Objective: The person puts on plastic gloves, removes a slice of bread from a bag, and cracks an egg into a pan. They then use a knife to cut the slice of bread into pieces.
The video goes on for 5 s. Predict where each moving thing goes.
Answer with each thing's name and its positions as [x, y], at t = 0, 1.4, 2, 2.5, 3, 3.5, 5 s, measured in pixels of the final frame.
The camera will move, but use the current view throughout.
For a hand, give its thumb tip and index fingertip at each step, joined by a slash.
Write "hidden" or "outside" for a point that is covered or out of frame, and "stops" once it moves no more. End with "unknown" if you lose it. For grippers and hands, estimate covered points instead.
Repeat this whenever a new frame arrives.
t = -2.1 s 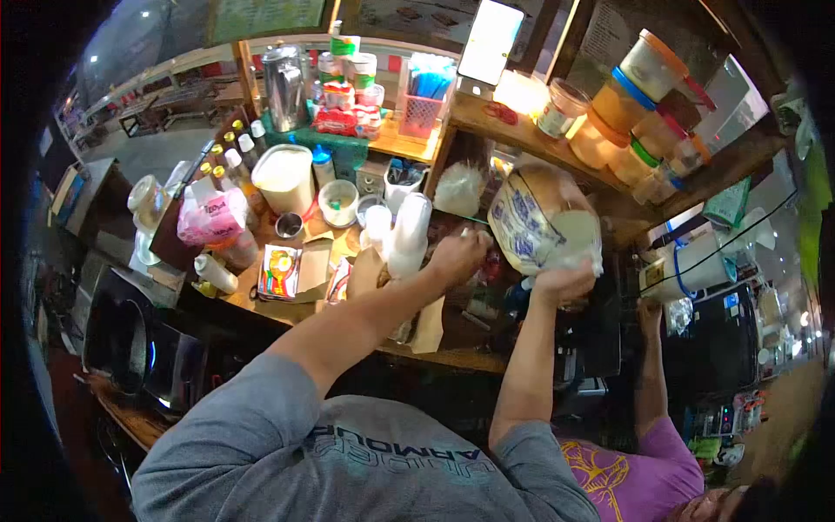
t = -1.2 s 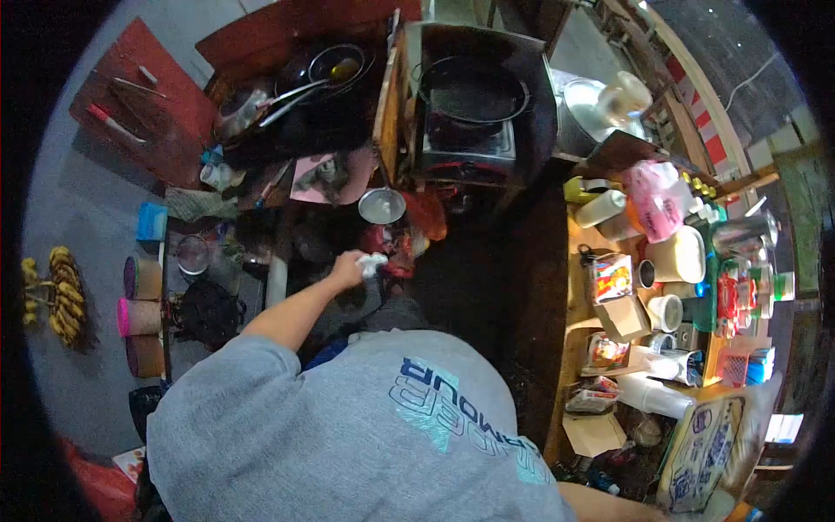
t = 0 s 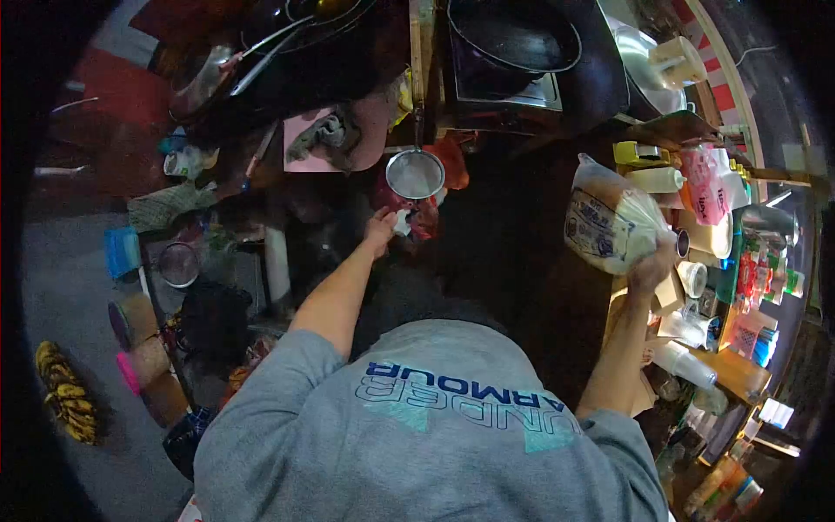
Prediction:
printed plastic bag of sliced bread: [613, 222] [507, 247] [458, 276] [430, 288] [424, 280] [409, 268] [473, 242]
crumpled white tissue: [402, 223] [411, 201] stops
steel wok lid with black knob: [203, 81] [203, 81] [201, 73] [193, 57] [293, 9] [303, 7] [303, 7]
grey cleaning rag: [326, 136] [326, 136] [326, 136] [326, 136] [326, 136] [326, 136] [203, 287]
left hand: [398, 215]/[391, 210] [343, 230]/[340, 220] [184, 63]/[178, 57] [160, 50]/[159, 49] outside outside [156, 280]/[151, 258]
right hand: [656, 238]/[654, 228] [521, 260]/[523, 262] [472, 285]/[476, 295] [442, 305]/[446, 312] [435, 299]/[441, 305] [422, 278]/[429, 282] [493, 251]/[501, 255]

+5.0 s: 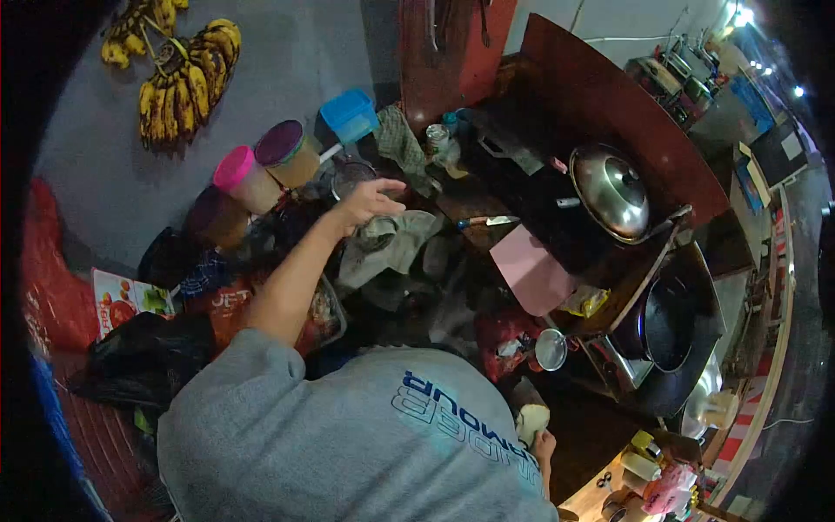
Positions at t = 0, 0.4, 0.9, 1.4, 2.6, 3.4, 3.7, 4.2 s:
printed plastic bag of sliced bread: [528, 412] [558, 435] [559, 311] [500, 232] [504, 298] [495, 212] stops
grey cleaning rag: [388, 244] [385, 155] [401, 127] [402, 122] [407, 134] stops
knife with blue and black handle: [487, 222] [487, 222] [487, 222] [487, 222] [532, 258] [543, 264] stops
left hand: [400, 208]/[404, 186] [374, 102]/[383, 99] [369, 73]/[372, 71] [383, 75]/[380, 66] [505, 250]/[505, 248] [480, 188]/[482, 179] [538, 270]/[543, 266] [562, 293]/[566, 290]
right hand: [538, 428]/[536, 434] [589, 443]/[584, 448] [652, 307]/[667, 325] [514, 212]/[517, 218] [531, 297]/[521, 290] [564, 303]/[560, 310] [579, 301]/[569, 309] [581, 302]/[570, 311]

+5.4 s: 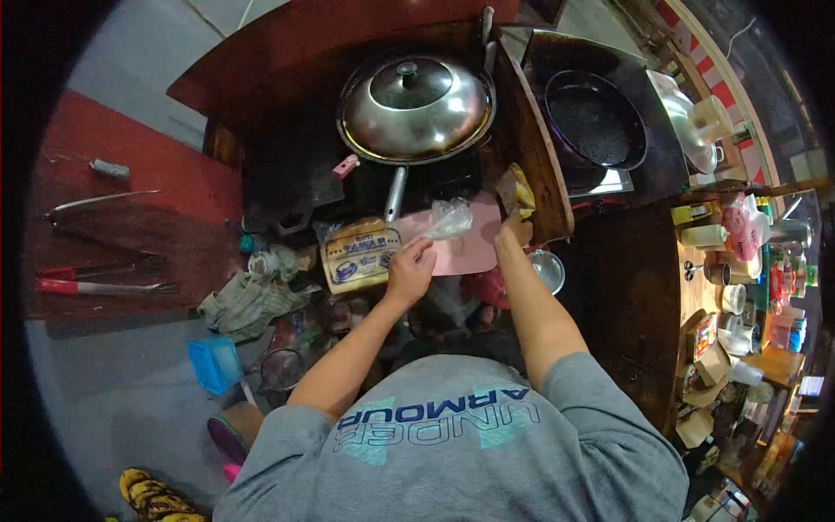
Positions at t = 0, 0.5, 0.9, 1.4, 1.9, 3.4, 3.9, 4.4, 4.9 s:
left hand: [432, 253]/[428, 243] [382, 310]/[382, 287] [336, 353]/[333, 330] [316, 358]/[312, 333] [314, 317]/[308, 330] [364, 330]/[337, 324] [409, 352]/[405, 341] [355, 368]/[373, 351] [199, 298]/[214, 264]
right hand: [520, 206]/[517, 217] [412, 298]/[413, 289] [343, 326]/[351, 318] [330, 328]/[302, 313] [390, 283]/[392, 278] [419, 258]/[376, 216] [470, 241]/[433, 181] [408, 179]/[387, 172] [224, 326]/[226, 277]

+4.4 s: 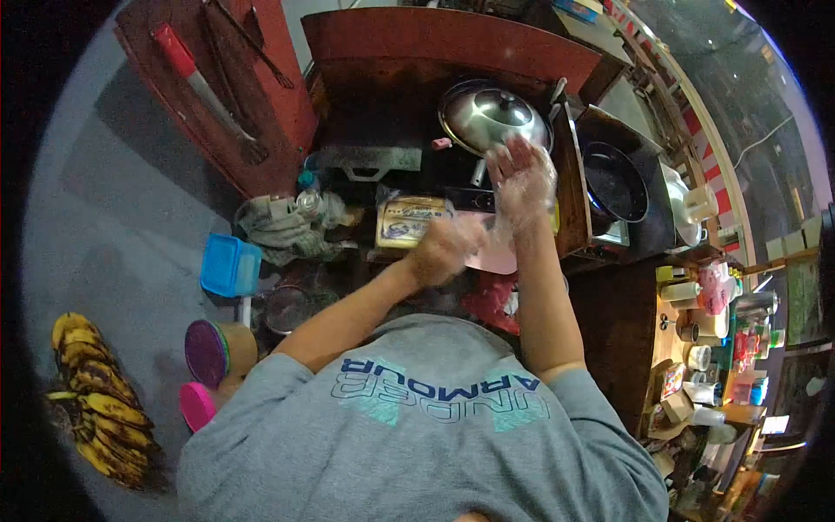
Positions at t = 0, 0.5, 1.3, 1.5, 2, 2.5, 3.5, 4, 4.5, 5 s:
left hand: [475, 240]/[480, 242] [310, 161]/[344, 143] [570, 205]/[557, 223] [607, 223]/[595, 247] [583, 240]/[580, 234] [472, 236]/[469, 231] [445, 200]/[470, 200] [440, 215]/[451, 223] [466, 230]/[456, 221] [456, 229]/[455, 226]
right hand: [533, 145]/[519, 137] [351, 180]/[362, 151] [596, 229]/[586, 227] [613, 249]/[611, 240] [596, 233]/[585, 231] [487, 251]/[487, 255] [447, 255]/[449, 252] [442, 279]/[443, 273] [477, 273]/[474, 268] [500, 267]/[499, 265]

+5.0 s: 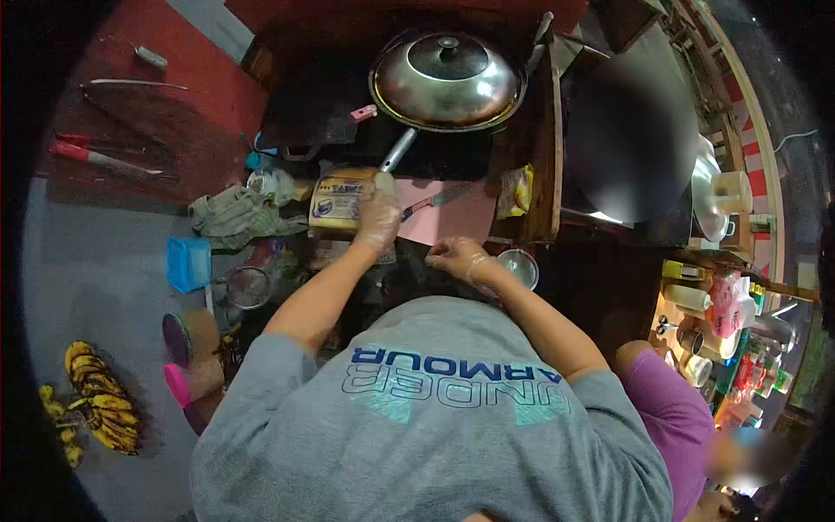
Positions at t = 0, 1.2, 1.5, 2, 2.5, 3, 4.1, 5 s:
printed plastic bag of sliced bread: [350, 200] [337, 200] [345, 206] [341, 196] [334, 195] [321, 205] [348, 200] [336, 204]
left hand: [391, 209]/[392, 205] [315, 203]/[306, 191] [328, 209]/[312, 196] [304, 198]/[304, 193] [286, 193]/[287, 188] [283, 204]/[282, 192] [325, 201]/[323, 197] [335, 209]/[339, 187]
right hand: [429, 261]/[435, 256] [336, 197]/[337, 186] [361, 183]/[362, 174] [357, 183]/[361, 176] [352, 170]/[361, 169] [333, 186]/[348, 204] [351, 203]/[351, 231] [324, 217]/[343, 224]

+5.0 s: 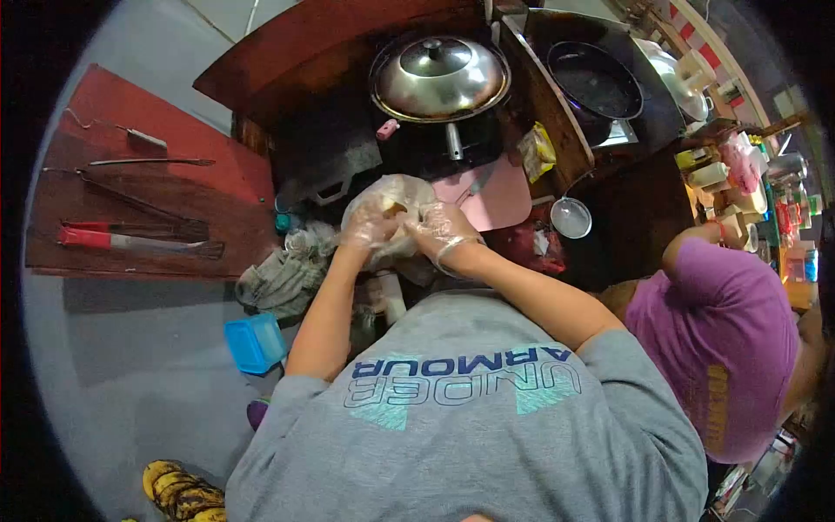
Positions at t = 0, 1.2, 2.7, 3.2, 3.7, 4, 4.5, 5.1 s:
printed plastic bag of sliced bread: [394, 219] [390, 213] [588, 231] [639, 252] [650, 251] [623, 263] [548, 272] [569, 311]
slice of white bread: [393, 209] [360, 249] hidden hidden hidden [395, 358] stops
left hand: [397, 222]/[390, 202] [349, 240]/[353, 237] [417, 223]/[395, 106] [626, 153]/[635, 143] [647, 240]/[636, 196] [650, 287]/[643, 238] [660, 218]/[646, 194] [662, 140]/[632, 139]
right hand: [405, 218]/[420, 223] [429, 178]/[423, 186] [651, 202]/[659, 196] [673, 267]/[693, 186] [748, 212]/[726, 185] [702, 169]/[673, 173] [540, 208]/[558, 138] [555, 300]/[526, 262]

